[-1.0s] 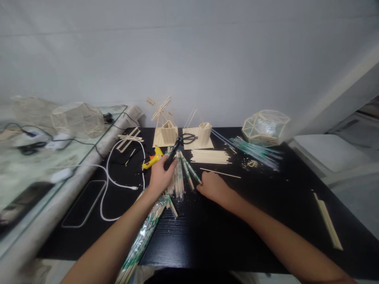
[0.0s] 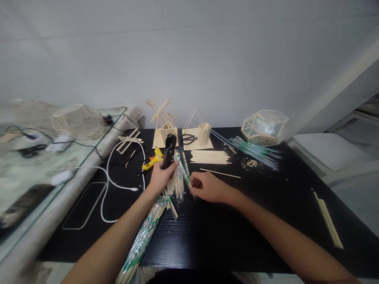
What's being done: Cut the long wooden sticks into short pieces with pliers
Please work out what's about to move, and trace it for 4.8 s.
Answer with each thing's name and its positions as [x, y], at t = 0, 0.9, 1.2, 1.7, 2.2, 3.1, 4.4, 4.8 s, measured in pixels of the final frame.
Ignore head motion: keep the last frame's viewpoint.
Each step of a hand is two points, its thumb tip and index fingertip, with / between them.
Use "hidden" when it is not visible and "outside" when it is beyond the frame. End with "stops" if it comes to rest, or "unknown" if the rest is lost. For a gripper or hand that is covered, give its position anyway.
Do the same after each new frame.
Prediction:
black cutting pliers: [169, 151] [177, 157] [177, 158] [152, 151] [165, 154] [158, 149] [175, 155] [181, 160]
green-printed chopstick sleeve: [184, 174] [196, 156] [196, 162] [184, 173] [186, 168] [254, 149] hidden hidden
long wooden stick: hidden hidden hidden hidden hidden [198, 165] [211, 182] [211, 182]
left hand: [179, 161]/[174, 170] [179, 162]/[175, 153] [180, 163]/[177, 158] [171, 156]/[169, 160] [179, 160]/[178, 166] [170, 155]/[169, 162] [179, 161]/[176, 165] [183, 165]/[181, 165]
right hand: [191, 190]/[192, 188] [197, 164]/[195, 156] [195, 166]/[193, 160] [187, 181]/[192, 187] [191, 177]/[193, 183] [256, 143]/[256, 142] [205, 172]/[203, 173] [204, 166]/[203, 166]

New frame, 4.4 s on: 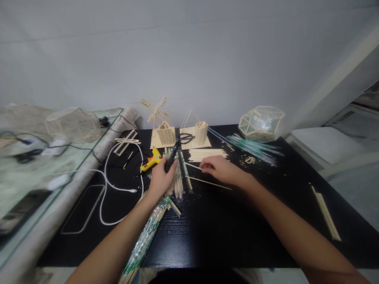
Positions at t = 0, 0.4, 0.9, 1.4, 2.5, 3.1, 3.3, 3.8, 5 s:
black cutting pliers: [173, 155] [178, 160] [181, 161] [185, 165] [186, 164] [187, 164] [187, 164] [187, 166] [190, 166]
long wooden stick: [195, 166] [197, 162] [197, 161] [202, 161] [202, 161] [201, 163] [201, 165] [214, 180] [219, 191]
left hand: [177, 161]/[174, 166] [181, 165]/[179, 165] [183, 166]/[178, 171] [186, 170]/[183, 168] [184, 171]/[180, 175] [183, 169]/[180, 176] [183, 169]/[180, 176] [182, 171]/[180, 175] [187, 169]/[180, 184]
right hand: [203, 171]/[201, 172] [202, 165]/[200, 165] [200, 166]/[200, 165] [193, 162]/[196, 162] [194, 162]/[194, 162] [193, 162]/[197, 170] [193, 162]/[195, 169] [193, 166]/[194, 172] [194, 170]/[194, 155]

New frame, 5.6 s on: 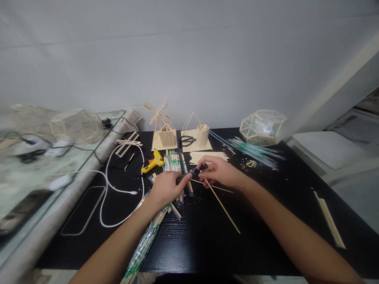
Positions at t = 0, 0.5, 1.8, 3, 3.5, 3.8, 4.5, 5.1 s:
black cutting pliers: [194, 172] [188, 167] [185, 165] [183, 162] [182, 162] [184, 163] [183, 163] [180, 162]
long wooden stick: [236, 177] [236, 177] [236, 177] [236, 177] [204, 171] [204, 170] [189, 178] [188, 182]
long wooden stick: [222, 204] [227, 190] [186, 187] [185, 185] [183, 186] [185, 185] [187, 186] [181, 179]
left hand: [191, 175]/[180, 185] [188, 171]/[176, 182] [192, 178]/[188, 183] [187, 174]/[182, 182] [186, 174]/[182, 180] [188, 175]/[181, 182] stops
right hand: [198, 176]/[199, 169] [200, 167]/[199, 161] [211, 153]/[214, 155] [222, 166]/[220, 164] [210, 174]/[208, 171] [215, 170]/[209, 173] [195, 167]/[192, 159] [192, 174]/[187, 173]

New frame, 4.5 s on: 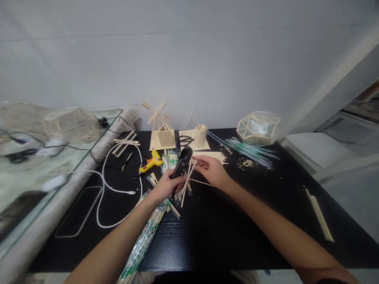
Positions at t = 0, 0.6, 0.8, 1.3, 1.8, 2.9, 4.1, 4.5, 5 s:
black cutting pliers: [182, 163] [179, 161] [178, 161] [159, 155] [163, 156] [166, 156] [167, 155] [170, 151] [191, 167]
long wooden stick: [188, 177] [188, 181] [193, 207] [192, 224] [179, 229] [180, 222] hidden hidden hidden
long wooden stick: [186, 185] [179, 178] [183, 177] [185, 228] [168, 235] [166, 220] hidden hidden hidden
left hand: [190, 176]/[183, 185] [187, 174]/[182, 183] [187, 173]/[185, 180] [172, 160]/[169, 168] [176, 162]/[172, 171] [179, 163]/[175, 172] [181, 163]/[178, 169] [187, 168]/[179, 168] [204, 177]/[198, 176]
right hand: [193, 166]/[191, 159] [191, 173]/[186, 172] [188, 173]/[182, 171] [190, 201]/[188, 210] [182, 213]/[183, 216] [189, 215]/[186, 219] [195, 165]/[206, 183] [185, 179]/[202, 183] [184, 186]/[188, 178]

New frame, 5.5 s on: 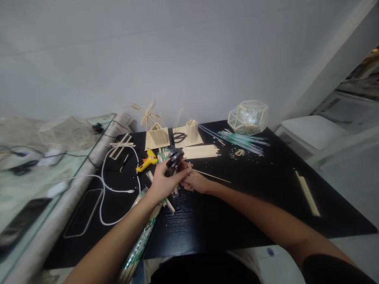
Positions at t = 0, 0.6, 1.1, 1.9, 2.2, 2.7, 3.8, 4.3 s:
black cutting pliers: [174, 163] [169, 155] [170, 149] [174, 149] [175, 150] [166, 154] [176, 157] [175, 157]
left hand: [191, 169]/[185, 168] [184, 163]/[178, 163] [183, 160]/[180, 157] [184, 159]/[180, 159] [185, 161]/[181, 160] [162, 161]/[160, 157] [162, 163]/[165, 156] [156, 163]/[164, 157]
right hand: [175, 177]/[183, 178] [182, 178]/[181, 176] [182, 175]/[181, 177] [180, 174]/[181, 172] [183, 164]/[181, 166] [179, 165]/[179, 166] stops

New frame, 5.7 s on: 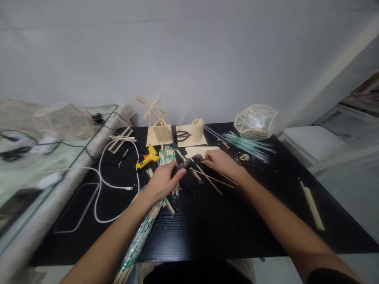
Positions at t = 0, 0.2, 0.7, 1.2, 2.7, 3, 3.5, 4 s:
black cutting pliers: [187, 164] [184, 160] [182, 158] [182, 160] [187, 164] [188, 164] [189, 163] [185, 163]
long wooden stick: [208, 179] [206, 176] [196, 169] [194, 171] [211, 197] [212, 197] [214, 196] [222, 171]
left hand: [185, 169]/[178, 175] [182, 165]/[175, 173] [180, 163]/[174, 173] [178, 165]/[175, 168] [181, 167]/[173, 183] [182, 167]/[172, 183] stops
right hand: [204, 162]/[207, 163] [192, 155]/[193, 165] [189, 158]/[188, 165] [187, 161]/[189, 170] [190, 171]/[186, 161] [190, 172]/[187, 160] [192, 170]/[187, 159] [211, 148]/[210, 136]

